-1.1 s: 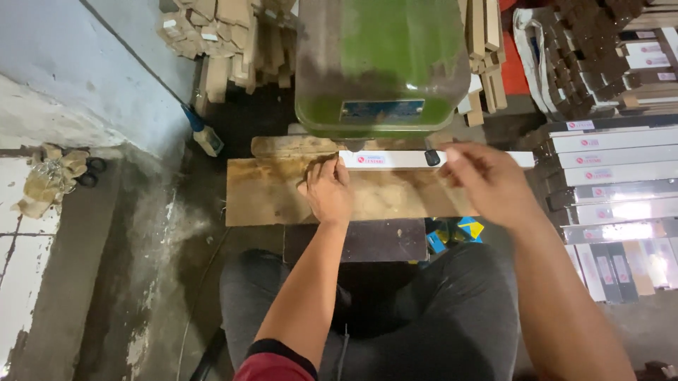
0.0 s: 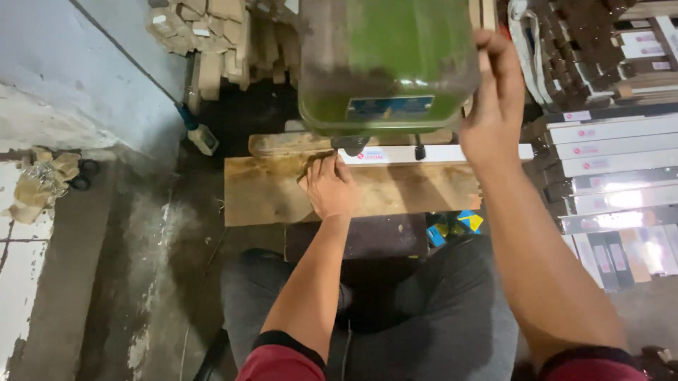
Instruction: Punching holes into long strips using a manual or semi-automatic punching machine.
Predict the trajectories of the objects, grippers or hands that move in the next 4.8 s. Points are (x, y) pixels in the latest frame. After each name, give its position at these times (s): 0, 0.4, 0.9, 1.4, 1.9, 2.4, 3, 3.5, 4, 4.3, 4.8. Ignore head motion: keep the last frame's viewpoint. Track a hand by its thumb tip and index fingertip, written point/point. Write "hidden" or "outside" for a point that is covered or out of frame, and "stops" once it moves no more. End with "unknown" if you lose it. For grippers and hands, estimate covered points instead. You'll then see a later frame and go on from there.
long white strip with red logo: (435, 153) (437, 155) (438, 155) (437, 156) (436, 156) (437, 155) (332, 167) (306, 160) stops
machine feed handle with black knobs: (475, 48) (452, 133) (454, 129) (483, 54) (448, 114) (431, 149) (431, 149) (431, 149) (431, 149) (431, 149) (427, 142)
left hand: (337, 161)/(338, 159) (336, 159)/(337, 160) (340, 156)/(338, 162) (339, 159)/(340, 164) (339, 158)/(340, 164) (340, 157)/(339, 163) (227, 176)/(226, 178) (204, 173)/(203, 174) (204, 165)/(204, 166) (235, 159)/(220, 150) (339, 174)/(340, 156)
right hand: (482, 60)/(464, 40) (463, 150)/(455, 132) (459, 144)/(455, 125) (476, 58)/(476, 54) (444, 108)/(426, 109) (538, 158)/(536, 159) (432, 166)/(432, 166) (408, 159)/(408, 152) (410, 158)/(409, 155) (428, 155)/(425, 157) (423, 140)/(418, 150)

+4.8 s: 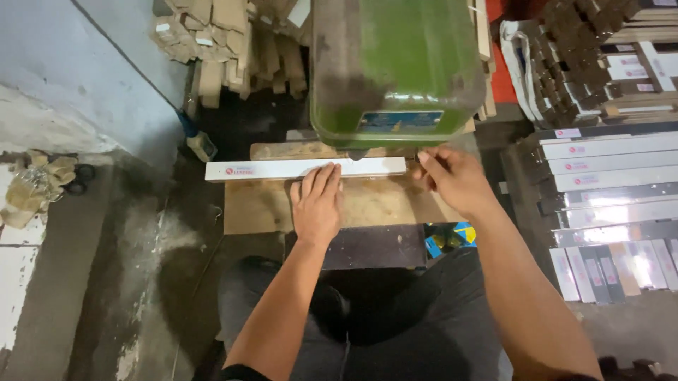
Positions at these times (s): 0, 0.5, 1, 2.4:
machine feed handle with black knobs: (426, 157) (447, 129) (482, 81) (486, 66)
right hand: (423, 155)/(418, 165) (424, 77)/(418, 72) (482, 103)/(473, 75) (477, 74)/(479, 71)

